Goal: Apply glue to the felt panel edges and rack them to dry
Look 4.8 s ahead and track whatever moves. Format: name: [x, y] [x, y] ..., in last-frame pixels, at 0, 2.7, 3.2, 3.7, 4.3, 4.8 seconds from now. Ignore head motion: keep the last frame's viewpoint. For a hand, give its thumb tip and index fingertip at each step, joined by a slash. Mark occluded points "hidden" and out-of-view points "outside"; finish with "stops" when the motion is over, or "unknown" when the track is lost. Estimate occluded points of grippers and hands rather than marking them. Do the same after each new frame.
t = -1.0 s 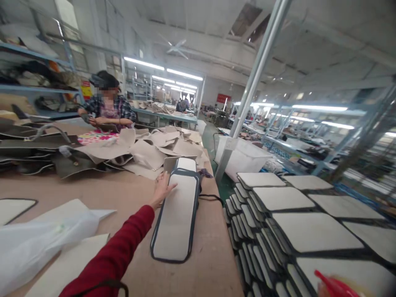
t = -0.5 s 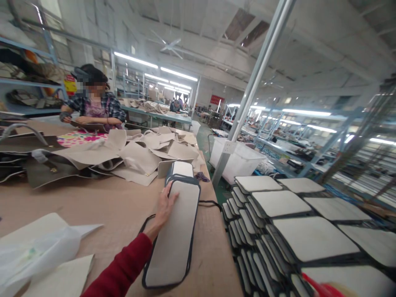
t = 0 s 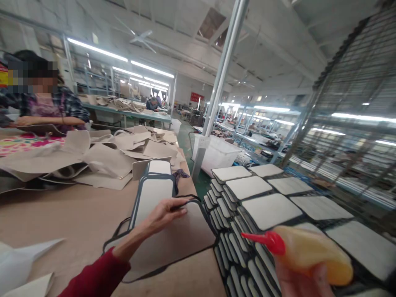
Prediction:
white felt panel with dark border: [168, 239] [150, 287] [150, 285] [151, 279] [145, 287] [164, 274]
glue squeeze bottle with red nozzle: [308, 253] [316, 290] [311, 291] [312, 285] [312, 278] [307, 268]
left hand: [188, 211]/[193, 208] [211, 263]/[222, 265] [209, 251]/[215, 257] [200, 240]/[208, 242] [191, 213]/[198, 209] [192, 210]/[197, 205]
right hand: [321, 257]/[313, 241] outside/[302, 256] outside/[300, 260] unknown

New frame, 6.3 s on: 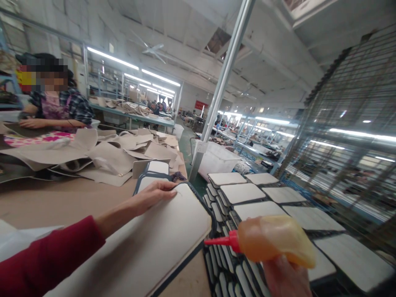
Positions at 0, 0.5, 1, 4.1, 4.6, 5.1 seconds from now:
white felt panel with dark border: [147, 247] [153, 247] [156, 247] [137, 206] [146, 202] [158, 198]
glue squeeze bottle with red nozzle: [271, 239] [277, 229] [267, 232] hidden [225, 233] [230, 207]
left hand: [181, 195]/[186, 193] [181, 196]/[184, 194] [182, 194]/[184, 190] [131, 166]/[136, 165] [126, 168]/[132, 163] [128, 163]/[130, 161]
right hand: [275, 247]/[278, 232] [277, 232]/[289, 224] [267, 235]/[278, 227] unknown

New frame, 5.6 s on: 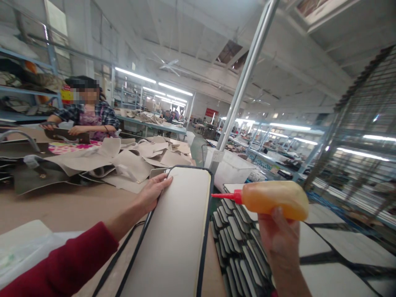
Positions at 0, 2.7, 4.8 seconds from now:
white felt panel with dark border: [176, 231] [185, 227] [151, 233]
glue squeeze bottle with red nozzle: [272, 199] [269, 268] hidden
left hand: [176, 179]/[177, 177] [196, 209]/[202, 197] [165, 207]/[179, 197]
right hand: [274, 203]/[279, 194] [284, 269]/[272, 256] unknown

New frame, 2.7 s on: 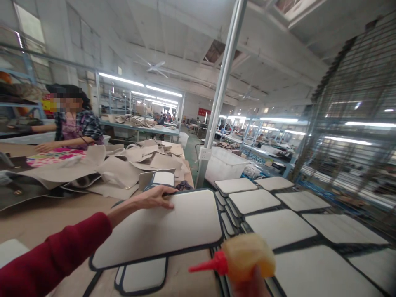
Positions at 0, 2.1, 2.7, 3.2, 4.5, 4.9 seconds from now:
white felt panel with dark border: [164, 227] [123, 237] [150, 253] [153, 250] [163, 253] [166, 249]
glue squeeze bottle with red nozzle: [245, 257] hidden [300, 246] hidden [272, 247] [263, 251]
left hand: [175, 208]/[184, 196] [137, 209]/[157, 198] [154, 223]/[162, 207] [156, 225]/[167, 210] [165, 220]/[176, 209] [168, 212]/[176, 204]

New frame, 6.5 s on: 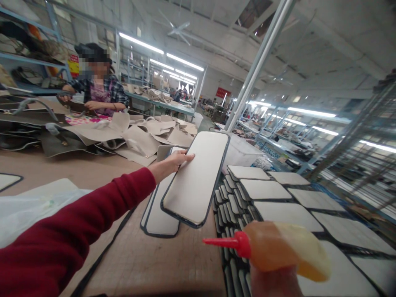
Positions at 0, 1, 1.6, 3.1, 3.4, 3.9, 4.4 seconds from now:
white felt panel with dark border: [197, 177] [206, 196] [191, 196] [189, 189] [188, 192] [189, 188] [191, 187]
glue squeeze bottle with red nozzle: [282, 249] [337, 267] [264, 211] hidden [294, 264] [287, 272] [281, 281]
left hand: [199, 156]/[196, 156] [208, 171]/[201, 167] [192, 178]/[194, 170] [179, 176]/[185, 165] [179, 177]/[187, 165] [179, 175]/[186, 165] [179, 176]/[180, 166]
right hand: [285, 262]/[283, 239] [346, 279]/[343, 255] [267, 214]/[276, 205] unknown

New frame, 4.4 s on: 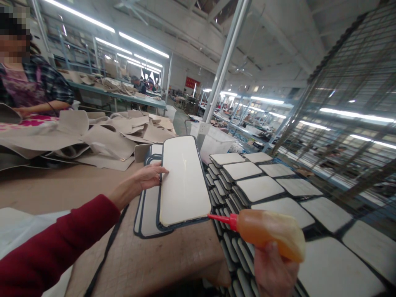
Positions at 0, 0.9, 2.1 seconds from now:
white felt panel with dark border: [184, 181] [187, 175] [321, 294]
glue squeeze bottle with red nozzle: [269, 232] [246, 236] hidden
left hand: [170, 173]/[170, 164] [173, 173]/[171, 165] [315, 265]/[303, 229]
right hand: [266, 235]/[277, 228] [244, 240]/[258, 233] unknown

